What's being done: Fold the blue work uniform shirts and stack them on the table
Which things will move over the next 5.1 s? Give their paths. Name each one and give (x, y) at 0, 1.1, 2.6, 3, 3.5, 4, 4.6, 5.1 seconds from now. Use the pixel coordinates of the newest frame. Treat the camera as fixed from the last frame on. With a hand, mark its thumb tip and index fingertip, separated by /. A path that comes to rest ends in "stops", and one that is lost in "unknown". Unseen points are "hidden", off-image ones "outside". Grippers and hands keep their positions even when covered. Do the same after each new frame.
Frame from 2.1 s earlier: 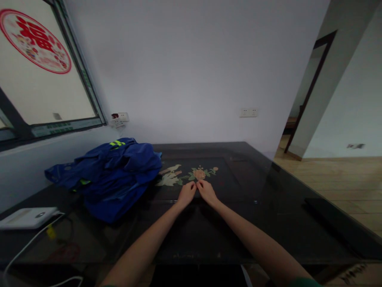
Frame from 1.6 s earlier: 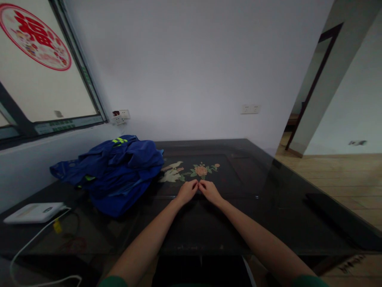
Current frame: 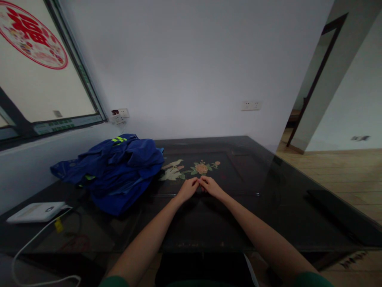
blue short-sleeved work shirt with reflective stripes: (128, 155) (128, 155) (131, 145) (212, 196) (224, 201) (222, 202) (227, 206) (212, 221)
left hand: (199, 181)/(199, 188) (201, 183)/(200, 189) (128, 113)/(132, 107) (208, 205)/(217, 183) (199, 213)/(207, 196) (210, 210)/(214, 191) (189, 194)/(194, 190) unknown
right hand: (197, 180)/(201, 187) (197, 179)/(200, 187) (188, 178)/(190, 166) (232, 191)/(227, 177) (274, 204)/(266, 194) (262, 216)/(255, 205) (271, 185)/(263, 183) (251, 190)/(246, 173)

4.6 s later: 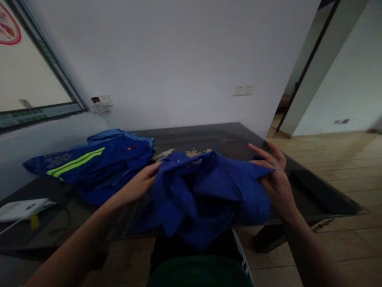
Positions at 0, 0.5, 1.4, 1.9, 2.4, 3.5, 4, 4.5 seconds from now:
blue short-sleeved work shirt with reflective stripes: (206, 191) (195, 205) (185, 218) (184, 216) (185, 210) (173, 222) (170, 232) (189, 198)
right hand: (255, 168)/(247, 167) (236, 174)/(232, 158) (214, 231)/(199, 229) (222, 217)/(217, 214) (260, 184)/(260, 184) (240, 261)/(227, 249) (196, 235)/(187, 234) (270, 141)/(265, 136)

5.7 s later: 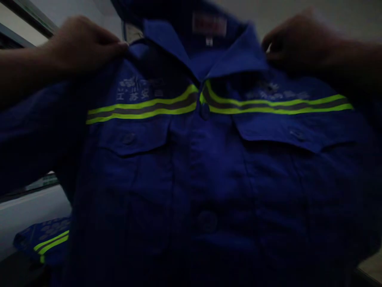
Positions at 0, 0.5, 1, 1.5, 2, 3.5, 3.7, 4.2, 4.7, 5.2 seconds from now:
blue short-sleeved work shirt with reflective stripes: hidden (193, 159) (192, 153) (206, 206) (210, 220) (214, 226) (212, 214) stops

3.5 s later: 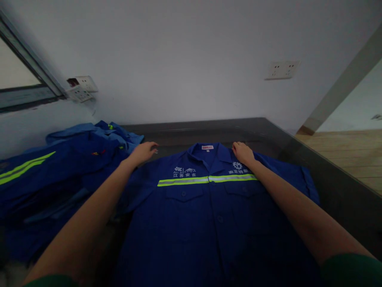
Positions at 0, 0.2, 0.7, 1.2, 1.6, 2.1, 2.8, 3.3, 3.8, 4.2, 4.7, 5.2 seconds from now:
right hand: (233, 148)/(234, 147) (225, 142)/(221, 141) (194, 150)/(186, 146) (229, 149)/(228, 148) (226, 156)/(223, 150) (220, 152)/(219, 148) (209, 149)/(206, 147) (196, 149)/(193, 147) (193, 148)/(190, 146) (186, 158)/(186, 154) (222, 159)/(221, 150) (259, 167)/(257, 157)

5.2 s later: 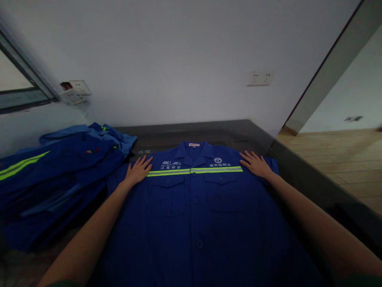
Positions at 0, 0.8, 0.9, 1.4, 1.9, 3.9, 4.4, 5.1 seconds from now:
blue short-sleeved work shirt with reflective stripes: (196, 207) (201, 221) (201, 216) (201, 212) (203, 218) (199, 224) (198, 234) (219, 227)
left hand: (151, 165)/(152, 157) (135, 189)/(136, 177) (137, 184)/(138, 173) (137, 185)/(140, 172) outside unknown
right hand: (241, 162)/(240, 154) (243, 186)/(239, 174) (242, 181)/(238, 170) (249, 180)/(246, 171) unknown

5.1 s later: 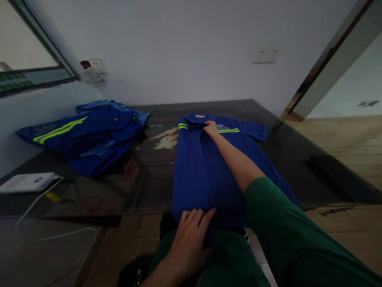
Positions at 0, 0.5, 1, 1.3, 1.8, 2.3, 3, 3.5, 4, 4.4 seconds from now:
blue short-sleeved work shirt with reflective stripes: (218, 169) (219, 171) (216, 171) (217, 169) (215, 165) stops
left hand: (202, 242)/(215, 211) (201, 233)/(212, 224) (198, 206)/(203, 194) (194, 186)/(199, 171) (188, 145)/(190, 140) (183, 132)/(182, 128) (184, 122)/(186, 120) (192, 124)/(190, 120) (194, 130)/(198, 130) (198, 136)/(199, 136)
right hand: (205, 128)/(204, 124) (207, 131)/(205, 127) (202, 132)/(202, 128) (202, 133)/(202, 129) (202, 132)/(201, 129) (206, 129)/(204, 133) (209, 137)/(206, 132) (208, 132)/(207, 129) (209, 134)/(208, 130) (212, 131)/(212, 129)

